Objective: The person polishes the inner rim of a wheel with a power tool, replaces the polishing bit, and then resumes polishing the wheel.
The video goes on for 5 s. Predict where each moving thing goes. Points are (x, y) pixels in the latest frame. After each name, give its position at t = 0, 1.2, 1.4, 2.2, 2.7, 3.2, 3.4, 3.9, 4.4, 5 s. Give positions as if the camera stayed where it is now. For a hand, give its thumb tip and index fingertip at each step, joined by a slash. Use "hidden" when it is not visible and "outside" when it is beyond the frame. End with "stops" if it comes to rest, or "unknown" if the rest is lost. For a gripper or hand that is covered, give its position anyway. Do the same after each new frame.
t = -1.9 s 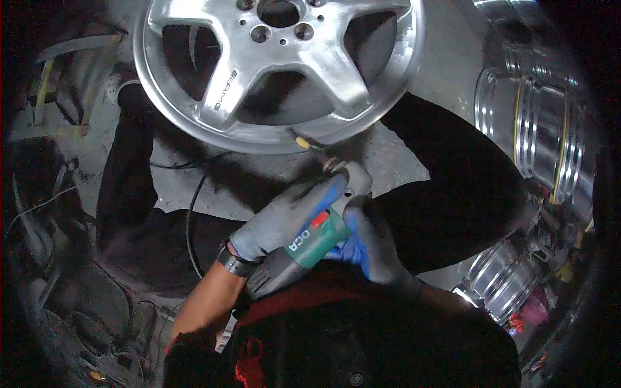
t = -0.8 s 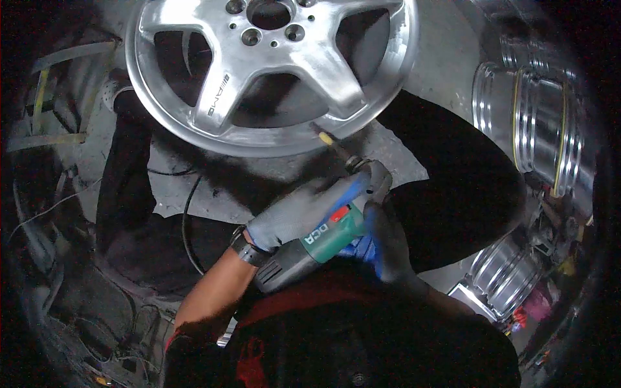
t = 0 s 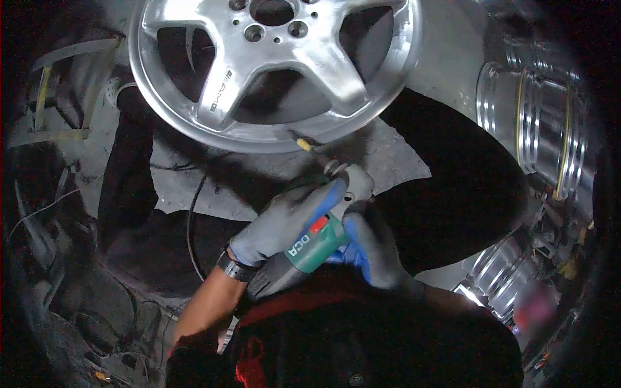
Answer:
green angle grinder with polishing bit: (319, 241) (314, 241) (338, 237) (328, 237) (320, 238) (327, 237) (330, 237) (340, 236) (350, 236) (352, 237)
left hand: (320, 211)/(332, 177) (312, 213)/(327, 181) (329, 215)/(351, 184) (322, 217)/(343, 180) (313, 214)/(333, 179) (322, 215)/(342, 182) (323, 211)/(343, 182) (338, 215)/(359, 173) (355, 216)/(380, 176) (352, 207)/(366, 182)
right hand: (343, 222)/(338, 208) (337, 223)/(332, 213) (369, 212)/(364, 199) (355, 210)/(346, 210) (347, 213)/(341, 207) (349, 217)/(345, 207) (362, 212)/(356, 202) (367, 206)/(350, 192) (396, 195)/(361, 186) (384, 206)/(366, 194)

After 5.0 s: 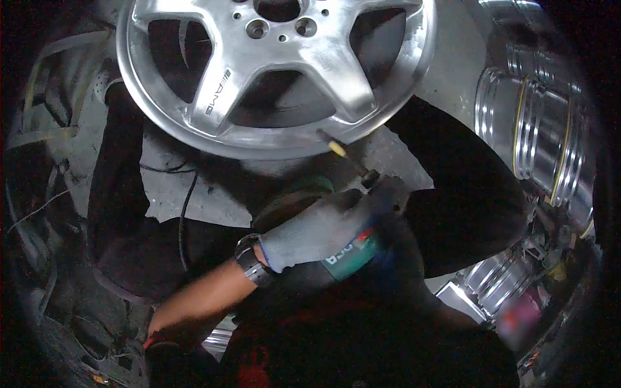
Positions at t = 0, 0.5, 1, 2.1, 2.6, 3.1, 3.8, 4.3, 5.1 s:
green angle grinder with polishing bit: (355, 250) (325, 238) (322, 232) (420, 244) (369, 264) (346, 234) (339, 228) (332, 232) (348, 238)
left hand: (355, 220)/(370, 194) (321, 221)/(340, 183) (314, 218)/(334, 177) (393, 294)/(384, 242) (235, 288)/(289, 241) (320, 209)/(344, 201) (313, 213)/(324, 199) (303, 208)/(322, 201) (321, 216)/(337, 207)
right hand: (388, 221)/(369, 206) (351, 211)/(334, 201) (346, 212)/(333, 200) (369, 272)/(405, 222) (371, 290)/(387, 190) (355, 241)/(355, 195) (344, 231)/(345, 190) (336, 236)/(336, 189) (355, 237)/(352, 197)

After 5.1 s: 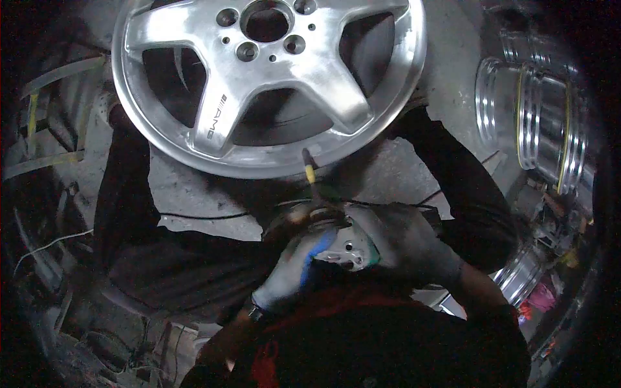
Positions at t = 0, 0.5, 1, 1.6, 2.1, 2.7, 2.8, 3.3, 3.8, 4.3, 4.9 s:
green angle grinder with polishing bit: (351, 248) (349, 248) (357, 246) (343, 245) (328, 243) (334, 236) (338, 235) (332, 231) (349, 229) (302, 239) (297, 230)
left hand: (325, 229)/(341, 218) (319, 227)/(337, 219) (326, 227)/(344, 218) (319, 233)/(334, 216) (306, 230)/(317, 214) (299, 211)/(317, 203) (306, 209)/(329, 202) (305, 210)/(321, 202) (320, 199)/(342, 198) (269, 214)/(292, 203) (264, 210)/(275, 196)
right hand: (358, 247)/(353, 208) (359, 247)/(350, 206) (360, 248)/(360, 207) (351, 245)/(346, 206) (339, 245)/(335, 206) (343, 243)/(341, 201) (343, 241)/(342, 200) (344, 239)/(337, 190) (363, 237)/(357, 193) (317, 237)/(307, 198) (308, 236)/(299, 185)

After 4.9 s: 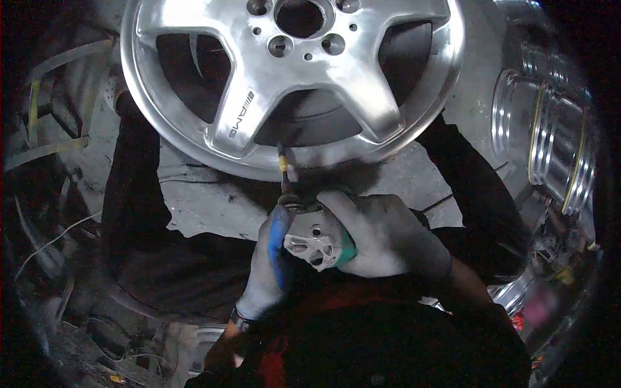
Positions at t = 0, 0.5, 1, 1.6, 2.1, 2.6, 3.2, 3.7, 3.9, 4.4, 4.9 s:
green angle grinder with polishing bit: (321, 240) (300, 245) (316, 241) (250, 272) (254, 271) (256, 267) (266, 245) (275, 242) (283, 245) (301, 241) (312, 239)
left hand: (287, 216)/(297, 200) (266, 217)/(292, 212) (266, 202)/(305, 203) (207, 243)/(224, 237) (202, 244)/(233, 231) (209, 242)/(235, 227) (224, 231)/(229, 203) (235, 215)/(256, 199) (229, 209)/(267, 205) (275, 215)/(281, 199) (260, 206)/(297, 201)
right hand: (333, 248)/(330, 196) (320, 247)/(311, 196) (336, 256)/(327, 193) (282, 276)/(267, 224) (285, 284)/(272, 222) (286, 275)/(268, 213) (294, 262)/(286, 197) (308, 251)/(301, 214) (310, 250)/(311, 218) (326, 251)/(320, 204) (336, 250)/(327, 199)

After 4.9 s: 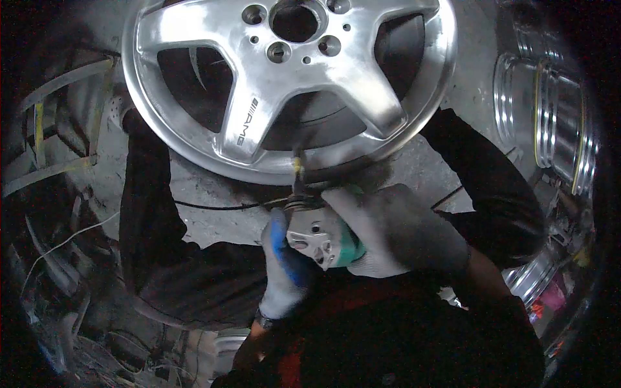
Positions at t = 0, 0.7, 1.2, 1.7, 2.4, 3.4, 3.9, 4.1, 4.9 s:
green angle grinder with polishing bit: (325, 238) (359, 229) (370, 259) (477, 238) (388, 337) (286, 344) (285, 351) (283, 353) (287, 372)
left hand: (272, 209)/(308, 203) (303, 197)/(346, 193) (353, 263)/(347, 228) (427, 368)/(411, 387) (390, 322)/(335, 299) (218, 352)/(205, 347) (204, 354)/(180, 347) (189, 347)/(168, 337) (188, 347)/(167, 337)
right hand: (350, 248)/(337, 197) (380, 247)/(365, 187) (370, 276)/(372, 208) (446, 265)/(434, 190) outside/(353, 359) (274, 335)/(267, 310) (297, 342)/(295, 309) (296, 346)/(294, 310) (188, 346)/(177, 314)

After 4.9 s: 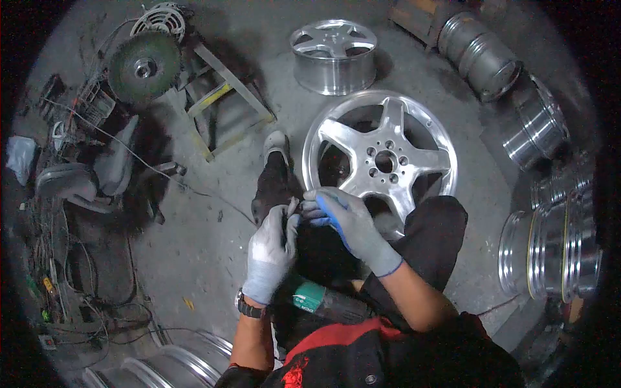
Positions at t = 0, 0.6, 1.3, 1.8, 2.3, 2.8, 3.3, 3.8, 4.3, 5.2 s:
left hand: (294, 218)/(289, 207) (294, 218)/(288, 208) (293, 219)/(287, 208) (295, 218)/(286, 208) (294, 217)/(286, 210) (294, 217)/(289, 209) (282, 223)/(283, 213) (284, 223)/(278, 218) (280, 223)/(279, 218) (281, 228)/(281, 221)
right hand: (317, 201)/(306, 204) (311, 195)/(296, 196) (304, 197)/(299, 203) (297, 203)/(299, 208) (302, 202)/(302, 202) (305, 202)/(305, 199) (286, 180)/(280, 171) (289, 206)/(290, 208) (294, 202)/(297, 196) (286, 212)/(284, 205)

